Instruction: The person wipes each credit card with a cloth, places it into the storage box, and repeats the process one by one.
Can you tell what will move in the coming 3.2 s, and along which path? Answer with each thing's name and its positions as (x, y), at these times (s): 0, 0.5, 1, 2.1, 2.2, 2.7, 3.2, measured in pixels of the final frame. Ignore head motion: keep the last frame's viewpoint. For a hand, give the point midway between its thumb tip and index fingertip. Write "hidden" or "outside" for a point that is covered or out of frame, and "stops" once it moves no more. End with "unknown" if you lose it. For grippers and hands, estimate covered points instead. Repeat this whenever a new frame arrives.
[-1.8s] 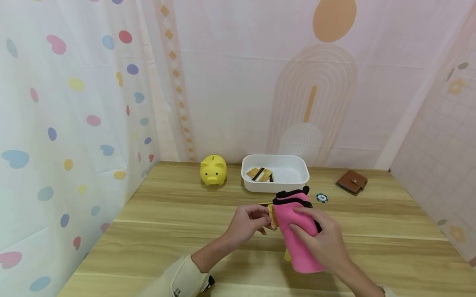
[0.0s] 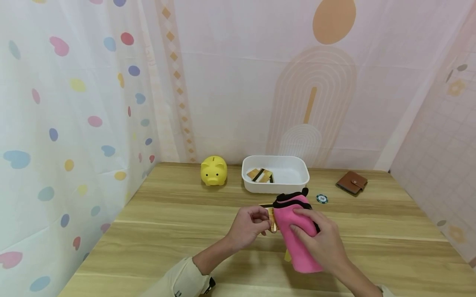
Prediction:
pink cloth with black trim: (297, 232) (302, 230) (305, 229) (311, 227) stops
gold credit card: (272, 219) (274, 218) (275, 217) (276, 214) (275, 212) (269, 197) (264, 187)
left hand: (261, 220) (260, 220) (258, 219) (254, 217) (253, 215) (247, 201) (244, 191)
right hand: (280, 219) (285, 216) (288, 215) (293, 211) stops

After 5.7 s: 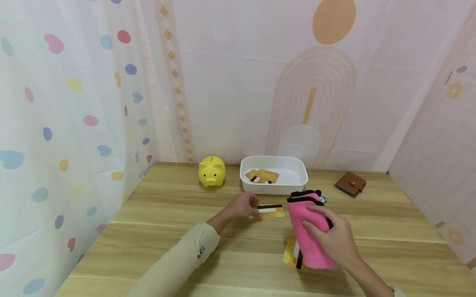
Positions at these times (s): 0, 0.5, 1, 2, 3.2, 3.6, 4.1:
pink cloth with black trim: (312, 230) (313, 231) (312, 231) (310, 233) (306, 231) (300, 223) (289, 211)
left hand: (250, 209) (251, 209) (249, 212) (249, 211) (252, 212) (255, 208) (258, 201)
right hand: (292, 213) (292, 214) (292, 214) (291, 216) (285, 214) (280, 207) (271, 198)

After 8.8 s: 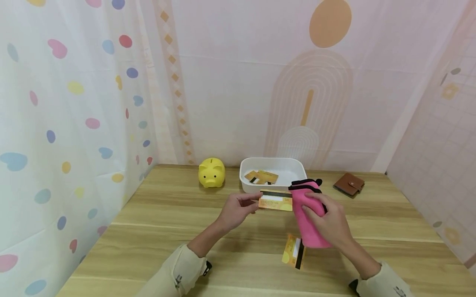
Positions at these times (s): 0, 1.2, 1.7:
pink cloth with black trim: (312, 214) (301, 214) (290, 214)
gold credit card: (276, 201) (270, 200) (265, 204)
right hand: (292, 201) (284, 202) (272, 202)

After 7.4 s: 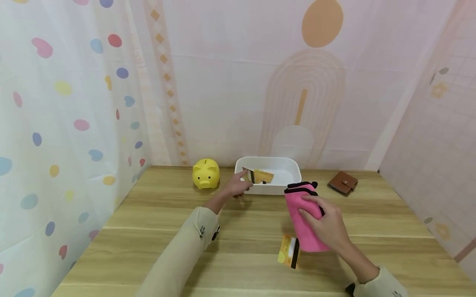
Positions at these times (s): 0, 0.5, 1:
gold credit card: (248, 176) (260, 176) (260, 176)
left hand: (239, 175) (244, 171) (258, 194)

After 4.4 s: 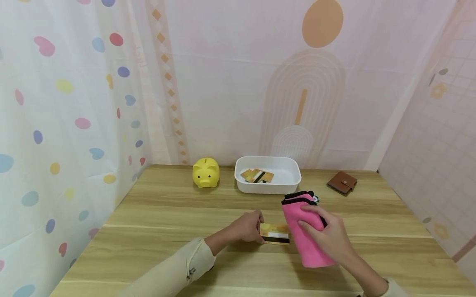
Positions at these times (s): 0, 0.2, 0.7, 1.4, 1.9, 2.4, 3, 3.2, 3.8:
pink cloth with black trim: (308, 230) (307, 231) (305, 231) (295, 232) (288, 232) (293, 227) (297, 221) (299, 220) (303, 218)
gold credit card: (274, 233) (276, 233) (275, 227) (270, 223) (270, 221) (269, 218) (270, 212) stops
left hand: (253, 232) (254, 230) (255, 230) (259, 224) (261, 222) (259, 220) (254, 216) stops
right hand: (288, 214) (287, 214) (284, 215) (276, 217) (270, 217) (275, 213) (279, 207) (280, 206) (284, 204)

